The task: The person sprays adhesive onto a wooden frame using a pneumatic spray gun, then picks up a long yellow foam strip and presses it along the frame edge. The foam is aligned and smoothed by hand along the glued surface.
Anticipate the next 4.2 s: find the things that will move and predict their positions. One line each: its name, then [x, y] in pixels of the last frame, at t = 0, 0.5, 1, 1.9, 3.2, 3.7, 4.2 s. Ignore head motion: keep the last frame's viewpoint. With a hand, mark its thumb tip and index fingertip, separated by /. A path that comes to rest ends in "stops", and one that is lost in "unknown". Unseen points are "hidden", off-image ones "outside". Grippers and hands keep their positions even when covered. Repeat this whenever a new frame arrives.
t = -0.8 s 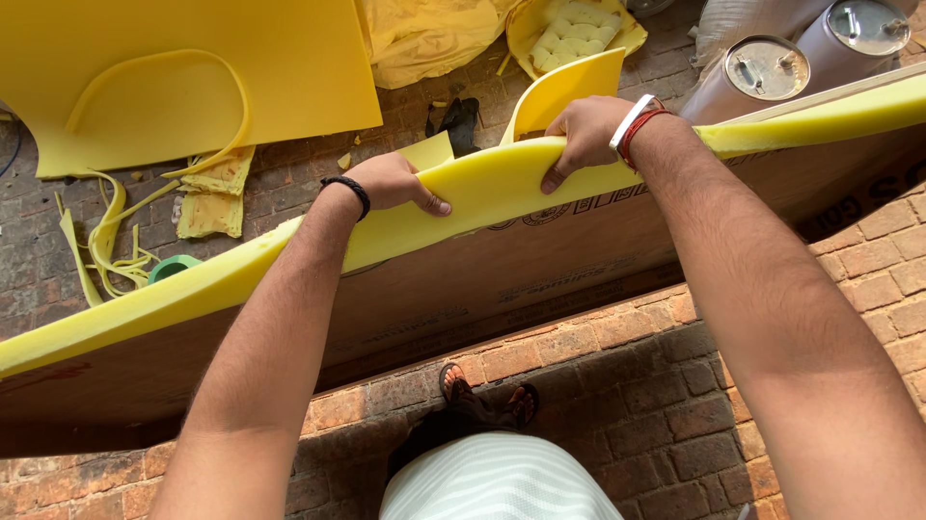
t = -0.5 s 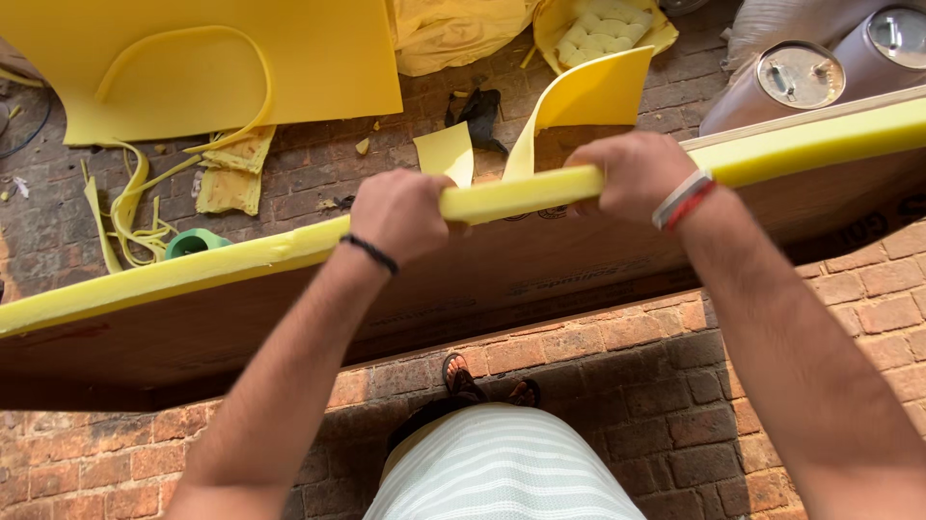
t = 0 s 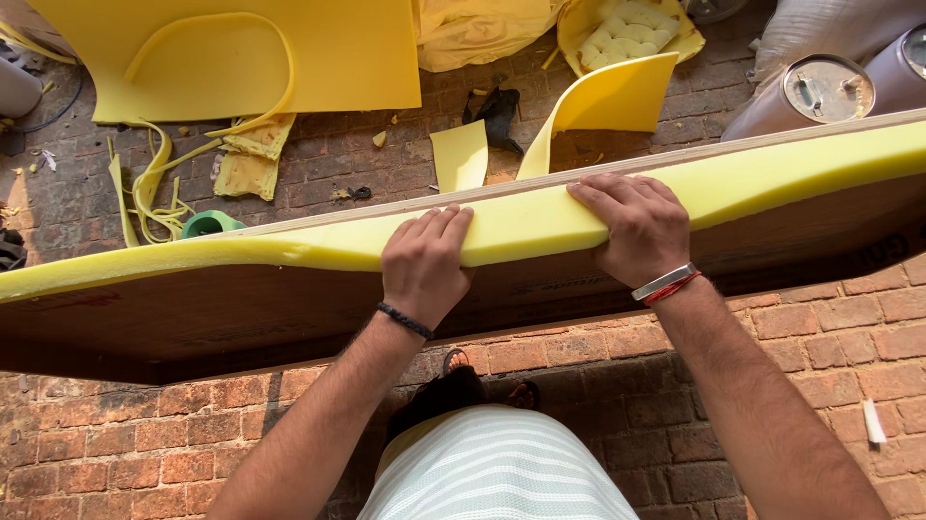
long yellow foam strip: [521, 225] [515, 234] [525, 238] [520, 206] [629, 184] [708, 119] [704, 130]
large wooden frame panel: [514, 292] [517, 288] [519, 289] [506, 276] [610, 274] [688, 225] [694, 229]
left hand: [475, 238]/[466, 211] [488, 242]/[500, 209] [491, 247]/[501, 237] [484, 226]/[493, 215] [523, 210]/[565, 155] [714, 135]/[658, 128] [685, 144]/[634, 137]
right hand: [591, 219]/[575, 186] [558, 241]/[527, 199] [560, 241]/[534, 214] [560, 222]/[547, 204] [824, 176]/[838, 123] [776, 127]/[807, 104] [752, 131]/[768, 117]

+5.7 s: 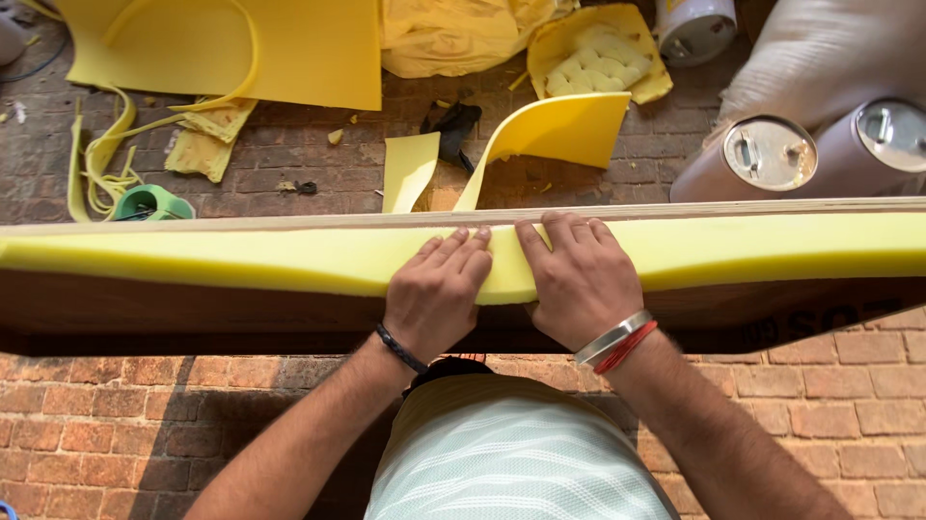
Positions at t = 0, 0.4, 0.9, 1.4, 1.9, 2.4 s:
large wooden frame panel: [503, 321] [487, 301] [482, 266] [488, 266] [499, 275] [507, 287]
left hand: [465, 271]/[483, 252] [477, 283]/[488, 266] [492, 274]/[488, 271] [470, 281]/[479, 268] [469, 274]/[483, 251] [484, 266]/[495, 230]
right hand: [544, 287]/[527, 220] [544, 285]/[523, 236] [546, 288]/[527, 232] [545, 289]/[526, 239] [551, 281]/[542, 268] [549, 277]/[540, 234]

